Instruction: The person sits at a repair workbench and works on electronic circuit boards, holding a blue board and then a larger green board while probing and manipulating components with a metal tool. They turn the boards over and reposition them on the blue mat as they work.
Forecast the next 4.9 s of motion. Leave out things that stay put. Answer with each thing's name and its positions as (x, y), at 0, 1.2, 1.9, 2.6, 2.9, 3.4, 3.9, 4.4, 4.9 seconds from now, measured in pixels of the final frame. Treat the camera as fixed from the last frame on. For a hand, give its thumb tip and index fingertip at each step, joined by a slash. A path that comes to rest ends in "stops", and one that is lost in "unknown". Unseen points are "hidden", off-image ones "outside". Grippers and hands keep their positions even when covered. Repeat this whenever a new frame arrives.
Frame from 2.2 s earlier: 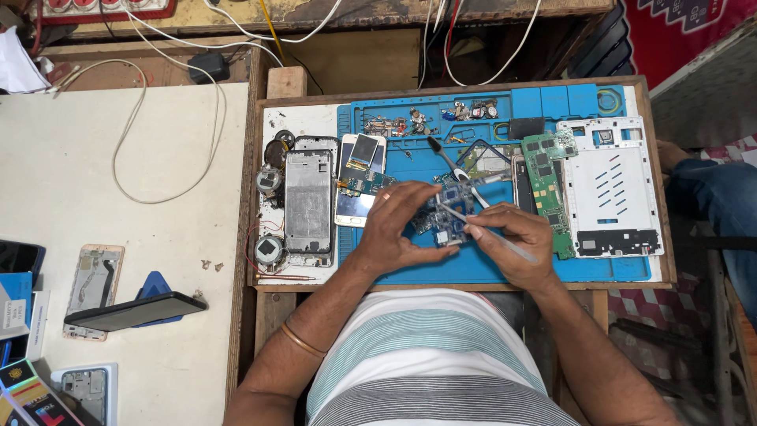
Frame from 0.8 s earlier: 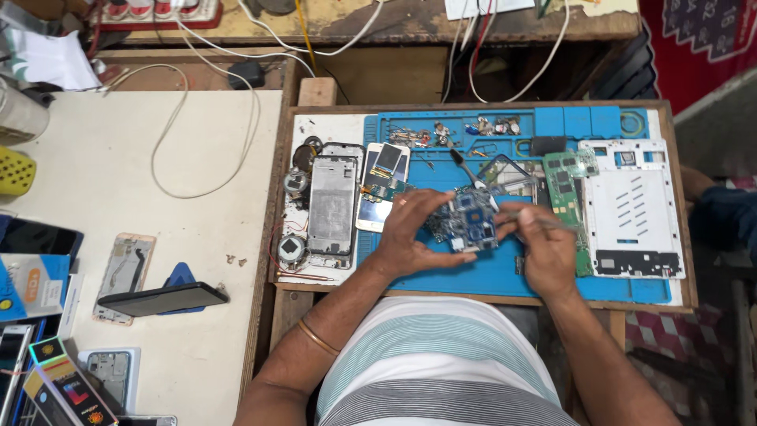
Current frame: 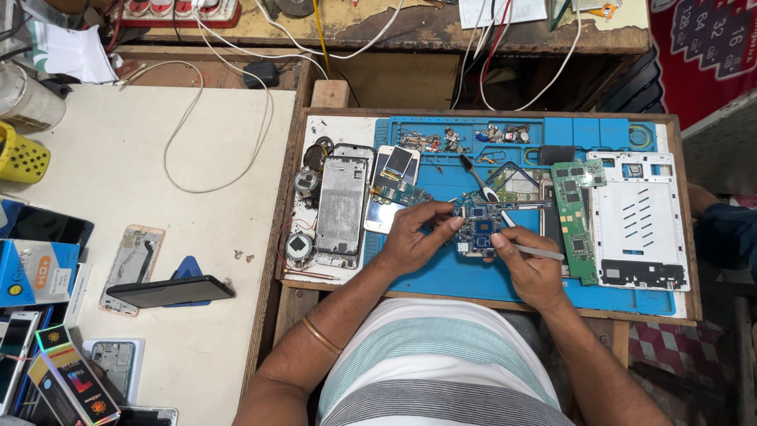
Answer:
blue circuit board: (479, 227) (479, 239) (477, 238) (468, 222) (443, 186) (453, 190) (461, 198) (463, 202) (473, 220)
metal tweezers: (526, 250) (514, 253) (515, 250) (504, 257) (524, 253) (520, 249) (520, 255) (525, 253) (548, 243)
left hand: (458, 223)/(458, 213) (459, 229)/(463, 214) (460, 228)/(463, 214) (450, 217)/(455, 207) (415, 187)/(420, 175) (432, 202)/(435, 179) (442, 208)/(444, 185) (443, 213)/(448, 190) (456, 227)/(462, 207)
right hand: (496, 240)/(488, 243) (496, 245)/(495, 232) (498, 245)/(497, 233) (483, 253)/(481, 241) (502, 242)/(500, 227) (497, 239)/(496, 228) (490, 242)/(490, 235) (497, 240)/(499, 231) (532, 231)/(535, 219)

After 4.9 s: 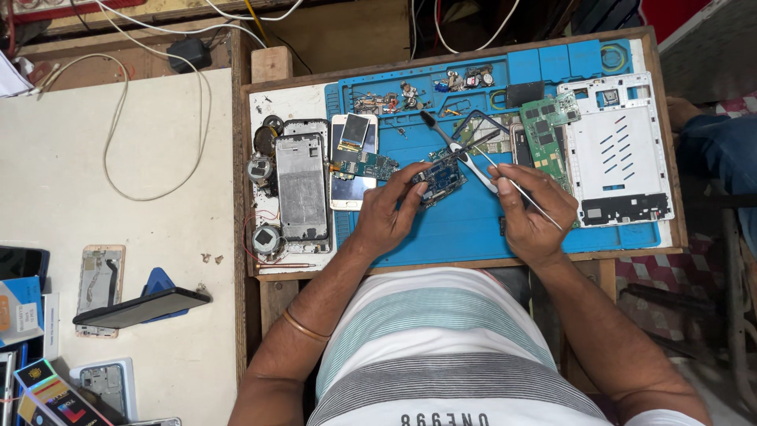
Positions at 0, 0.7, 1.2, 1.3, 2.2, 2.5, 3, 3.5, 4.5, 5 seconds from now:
blue circuit board: (440, 176) (440, 174) (443, 179) (441, 178) (438, 173) (427, 154) (429, 157) stops
metal tweezers: (519, 189) (529, 183) (487, 207) (479, 212) stops
left hand: (423, 187)/(426, 164) (422, 183)/(428, 159) (429, 190)/(433, 165) (426, 188)/(431, 162) (422, 183)/(425, 158) (416, 179)/(406, 146) (419, 181)/(411, 148) stops
right hand: (502, 179)/(503, 166) (512, 173)/(512, 159) (466, 204)/(464, 191) (459, 208)/(457, 193) (464, 204)/(463, 191) (462, 200)/(461, 189) (460, 198)/(460, 188) (451, 205)/(451, 196) stops

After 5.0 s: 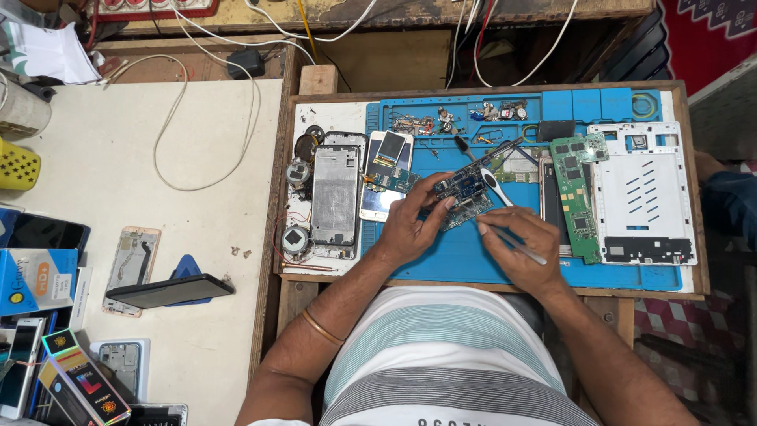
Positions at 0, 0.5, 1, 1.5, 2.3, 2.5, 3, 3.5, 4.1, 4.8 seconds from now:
blue circuit board: (464, 185) (460, 177) (477, 200) (476, 198) (466, 187) (461, 180) (457, 174) (472, 193) (476, 202) (472, 194)
metal tweezers: (509, 239) (518, 232) (504, 237) (506, 236) (511, 228) (505, 235) (507, 236) (518, 227) (521, 227) (525, 239)
left hand: (450, 203)/(448, 172) (446, 200)/(441, 165) (462, 221)/(465, 177) (461, 220)/(465, 177) (451, 207)/(453, 169) (447, 202)/(445, 164) (442, 196)/(437, 158) (452, 209)/(451, 171) (460, 217)/(460, 177) (450, 207)/(448, 171)
right hand: (482, 228)/(482, 217) (496, 220)/(496, 211) (487, 232)/(489, 216) (488, 230)/(487, 215) (493, 221)/(494, 208) (488, 228)/(487, 218) (487, 228)/(489, 219) (501, 222)/(500, 206) (503, 220)/(503, 205) (496, 218)/(493, 214)

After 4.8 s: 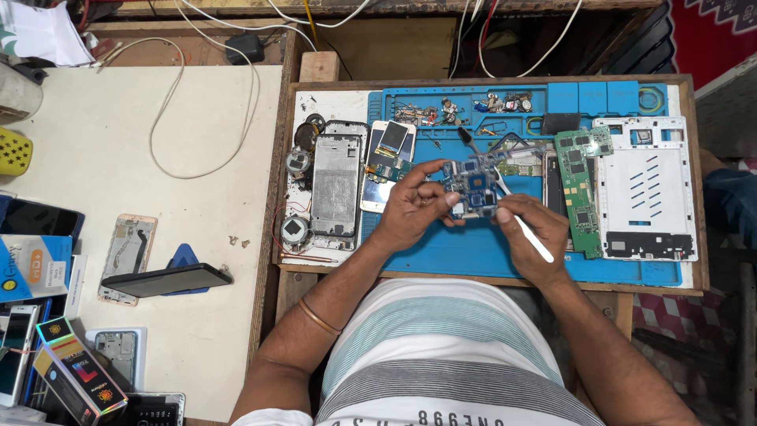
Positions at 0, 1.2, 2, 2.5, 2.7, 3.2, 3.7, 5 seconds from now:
blue circuit board: (474, 186) (471, 197) stops
left hand: (451, 199)/(450, 162) (438, 189)/(446, 187) stops
right hand: (497, 211)/(494, 207) (489, 221)/(481, 230) (485, 225)/(478, 237) (488, 222)/(479, 227) stops

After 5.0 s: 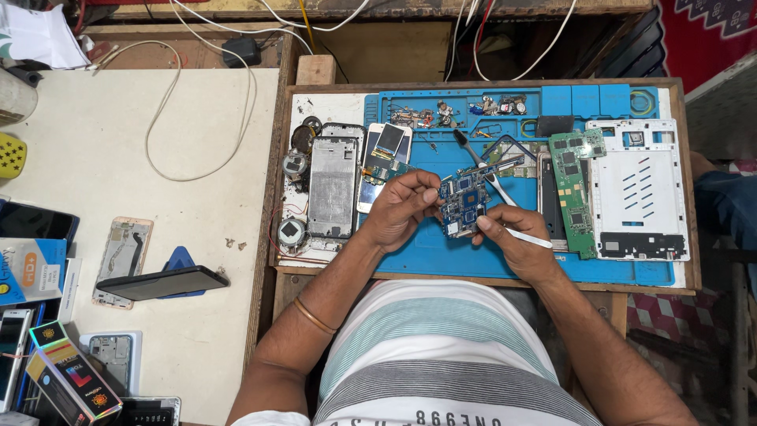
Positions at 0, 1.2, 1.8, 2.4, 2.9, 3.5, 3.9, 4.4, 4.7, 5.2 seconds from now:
blue circuit board: (465, 201) (470, 196) (471, 195) (487, 182) (484, 181) (542, 165) (485, 202) (473, 192) (462, 191) (456, 162)
metal tweezers: (519, 234) (523, 233) (523, 233) (534, 231) (530, 230) (608, 220) (548, 221) (534, 219) (514, 228) hidden
dark teal circuit board: hidden hidden hidden hidden hidden (462, 198) (449, 204) (435, 190) (427, 163) (462, 195)
left hand: (431, 191)/(439, 189) (439, 196)/(448, 197) (440, 193)/(449, 194) (450, 209)/(455, 195) (448, 205)/(452, 192) (469, 220)/(459, 185) (467, 224)/(457, 188) (445, 206)/(442, 179) (423, 185)/(411, 158) (455, 213)/(457, 191)
right hand: (483, 223)/(475, 230) (485, 220)/(477, 228) (485, 221)/(479, 230) (497, 210)/(488, 218) (498, 212)/(487, 216) (588, 180)/(578, 184) (529, 207)/(524, 208) (512, 204)/(504, 205) (489, 214)/(492, 212) (547, 194)/(586, 162)

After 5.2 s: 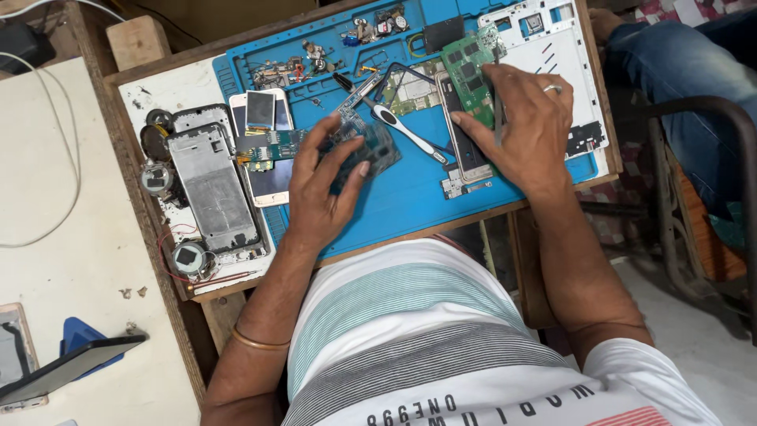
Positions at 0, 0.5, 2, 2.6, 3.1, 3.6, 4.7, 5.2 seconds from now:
metal tweezers: hidden hidden (456, 147) (469, 125) (466, 150) (451, 152) (432, 163) (426, 174)
large green circuit board: (478, 92) (480, 90) (365, 121) (367, 122) (369, 128) stops
left hand: (364, 169)/(357, 144) (365, 170)/(354, 147) (359, 167)/(286, 103) (359, 166)/(288, 103) (364, 172)/(298, 105) (368, 175)/(305, 106) (370, 175)/(308, 110) (367, 173)/(299, 107)
right hand: (455, 118)/(487, 68) (461, 112)/(480, 72) (441, 144)/(433, 126) (457, 117)/(445, 97) (467, 157)/(440, 126) (435, 146)/(432, 129) (415, 160)/(411, 149) (407, 171)/(403, 160)

